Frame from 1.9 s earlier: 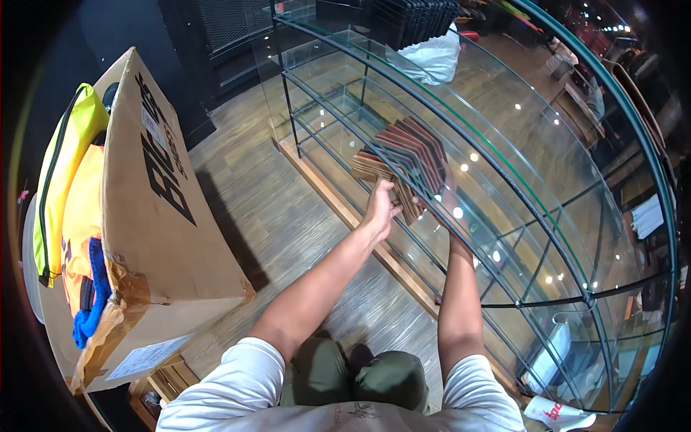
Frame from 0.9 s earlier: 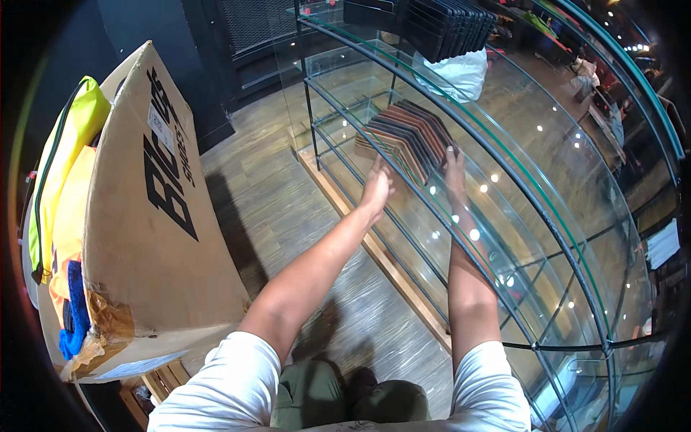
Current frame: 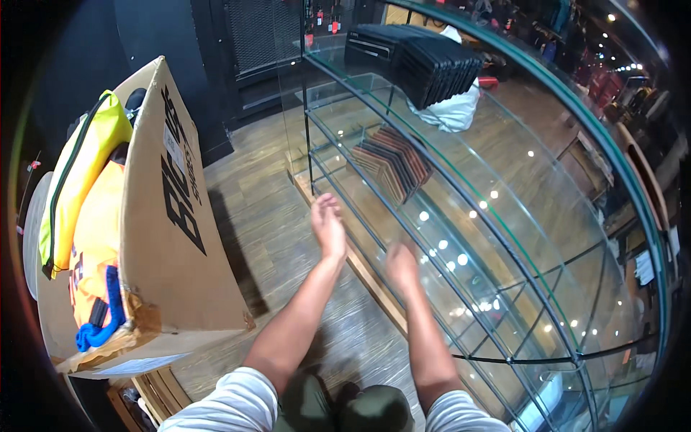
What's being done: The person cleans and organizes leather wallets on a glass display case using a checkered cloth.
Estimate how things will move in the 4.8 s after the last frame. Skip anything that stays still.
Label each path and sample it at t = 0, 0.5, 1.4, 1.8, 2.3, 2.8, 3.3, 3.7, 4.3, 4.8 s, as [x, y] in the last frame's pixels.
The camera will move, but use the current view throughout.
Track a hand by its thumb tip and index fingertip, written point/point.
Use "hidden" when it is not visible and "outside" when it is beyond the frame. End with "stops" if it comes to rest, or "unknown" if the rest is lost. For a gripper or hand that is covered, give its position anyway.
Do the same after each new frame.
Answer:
stack of black wallets: [419, 60] [419, 60] [415, 67] [407, 75] [420, 77] [403, 109] [339, 250] [368, 190] [401, 131] [404, 122]
left hand: [333, 198]/[337, 190] [405, 81]/[392, 65] [406, 71]/[404, 71] [392, 65]/[400, 70] [404, 75]/[400, 72] [402, 145]/[389, 117] [348, 294]/[346, 245] [365, 221]/[360, 194] [398, 145]/[388, 136] [423, 169]/[394, 131]
right hand: [398, 244]/[405, 238] [481, 109]/[483, 115] [467, 59]/[465, 74] [450, 50]/[438, 61] [450, 62]/[451, 63] [463, 84]/[463, 68] [414, 193]/[430, 144] [418, 167]/[425, 144] [437, 119]/[441, 112] [456, 120]/[449, 115]

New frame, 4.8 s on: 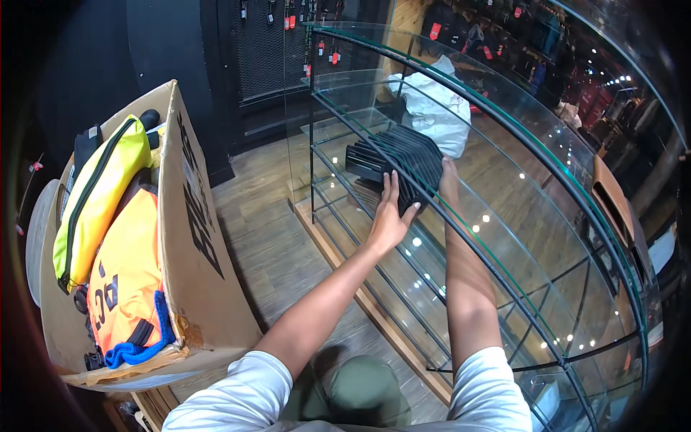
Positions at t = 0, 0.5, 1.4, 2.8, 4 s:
stack of black wallets: [399, 164] [415, 164] [402, 168] stops
left hand: [415, 206]/[390, 172] [419, 217]/[394, 182] [630, 295]/[614, 253] unknown
right hand: [445, 158]/[439, 153] [456, 170]/[447, 168] [618, 376]/[612, 354] unknown

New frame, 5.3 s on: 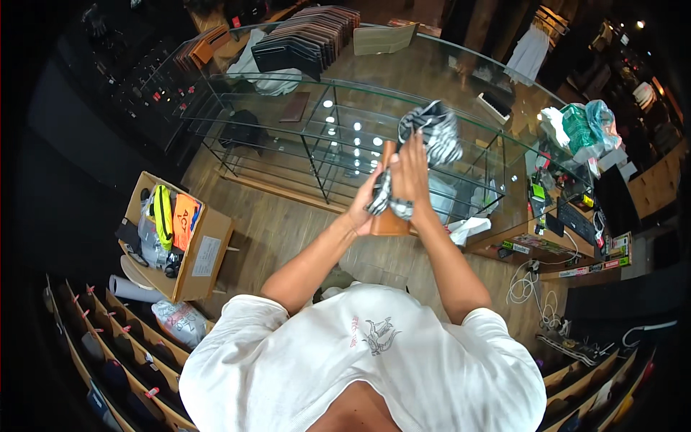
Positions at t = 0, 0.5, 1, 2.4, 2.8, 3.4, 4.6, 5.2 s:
tan long leather wallet: [389, 190] [359, 150] [341, 158] [342, 170] [335, 152] [335, 162] [342, 154] [338, 146]
black and white checkered cloth: [423, 146] [368, 158] [385, 122] [367, 217] [352, 189] [357, 168] [363, 163] [375, 167]
left hand: [379, 165]/[407, 168] [345, 165]/[365, 151] [334, 138]/[361, 140] [329, 140]/[364, 142] [346, 152]/[356, 144] [340, 144]/[336, 145] [339, 148]/[349, 157] [331, 142]/[343, 144]
right hand: [392, 157]/[401, 137] [338, 185]/[351, 158] [352, 133]/[361, 120] [385, 172]/[383, 186] [336, 207]/[332, 186] [344, 172]/[343, 169] [352, 160]/[359, 134] [345, 172]/[352, 155]

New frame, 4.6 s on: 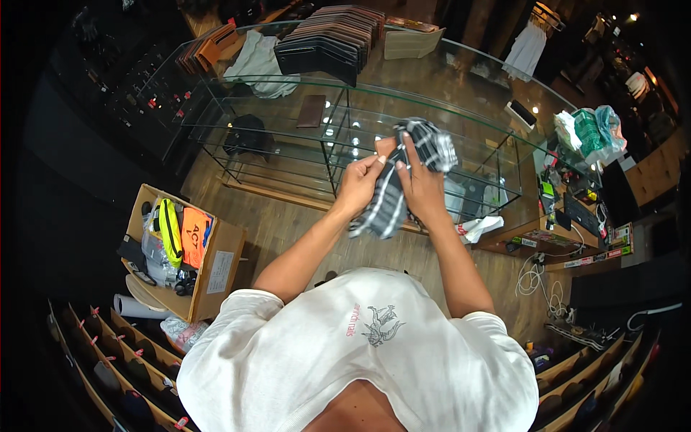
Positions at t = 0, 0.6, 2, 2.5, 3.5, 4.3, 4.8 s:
tan long leather wallet: [389, 164] [387, 156] [399, 183] [394, 150] [380, 154] [383, 163] [378, 154]
black and white checkered cloth: [406, 173] [414, 176] [431, 200] [393, 204] [378, 208] [406, 173] [402, 174]
left hand: [380, 156]/[389, 166] [373, 151]/[385, 152] [379, 177]/[393, 178] [368, 186]/[361, 151] [357, 171]/[369, 165] [363, 165]/[382, 165] [355, 160]/[378, 163]
right hand: [397, 170]/[404, 143] [387, 181]/[390, 163] [442, 144]/[434, 149] [418, 160]/[410, 176] [406, 186]/[397, 194] [398, 176]/[408, 154] [388, 192]/[394, 164]

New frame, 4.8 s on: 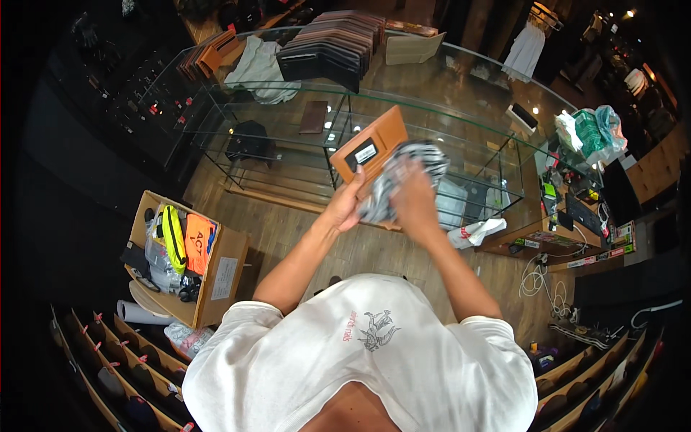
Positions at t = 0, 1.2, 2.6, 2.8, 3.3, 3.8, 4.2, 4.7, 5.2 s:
tan long leather wallet: [380, 160] [381, 156] [381, 213] [394, 193] [402, 172] [372, 173] [370, 162] [373, 165] [384, 167]
black and white checkered cloth: [404, 179] [402, 180] [385, 175] [438, 153] [419, 192] [412, 197] [389, 171] [386, 194] [397, 201]
left hand: [358, 166]/[380, 168] [361, 165]/[386, 163] [377, 205]/[382, 184] [376, 202]/[387, 175] [375, 204]/[401, 178] [364, 180]/[369, 170] [355, 171]/[366, 161] [355, 167]/[371, 166] [365, 167]/[378, 165]
right hand: [391, 197]/[396, 169] [410, 176]/[436, 166] [372, 168]/[374, 141] [436, 148]/[427, 140] [417, 169]/[405, 175] [423, 166]/[411, 176] [371, 202]/[364, 177] [386, 215]/[375, 201] [399, 221]/[387, 205]

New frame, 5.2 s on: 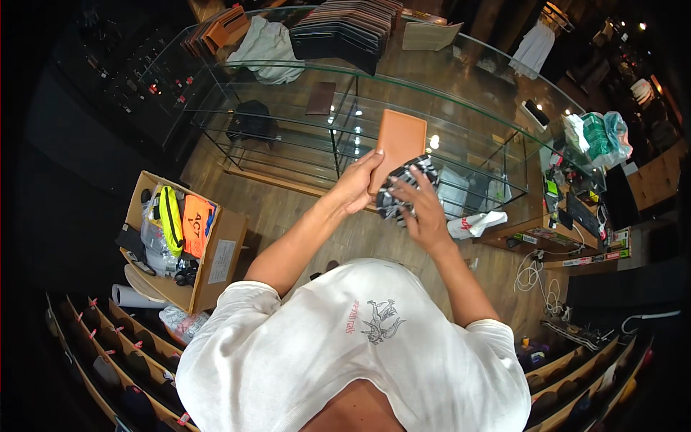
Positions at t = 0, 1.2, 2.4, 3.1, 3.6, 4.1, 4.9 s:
tan long leather wallet: [398, 153] [393, 181] [357, 123] [283, 117] [284, 103] stops
dark brown long leather wallet: [321, 99] [321, 99] [321, 99] [321, 99] [330, 107] [333, 129] [410, 153]
black and white checkered cloth: [407, 188] [411, 153] [494, 63] [468, 70] stops
left hand: [379, 152]/[392, 151] [385, 176]/[396, 169] [338, 125]/[351, 119] [278, 125]/[271, 112] [282, 111]/[278, 94] [343, 126]/[332, 117] [418, 151]/[397, 132]
right hand: [411, 209]/[400, 192] [407, 168]/[405, 149] [490, 27]/[497, 27] [329, 126]/[338, 126] [326, 121]/[347, 119] [339, 147]/[350, 144] [416, 168]/[417, 162]

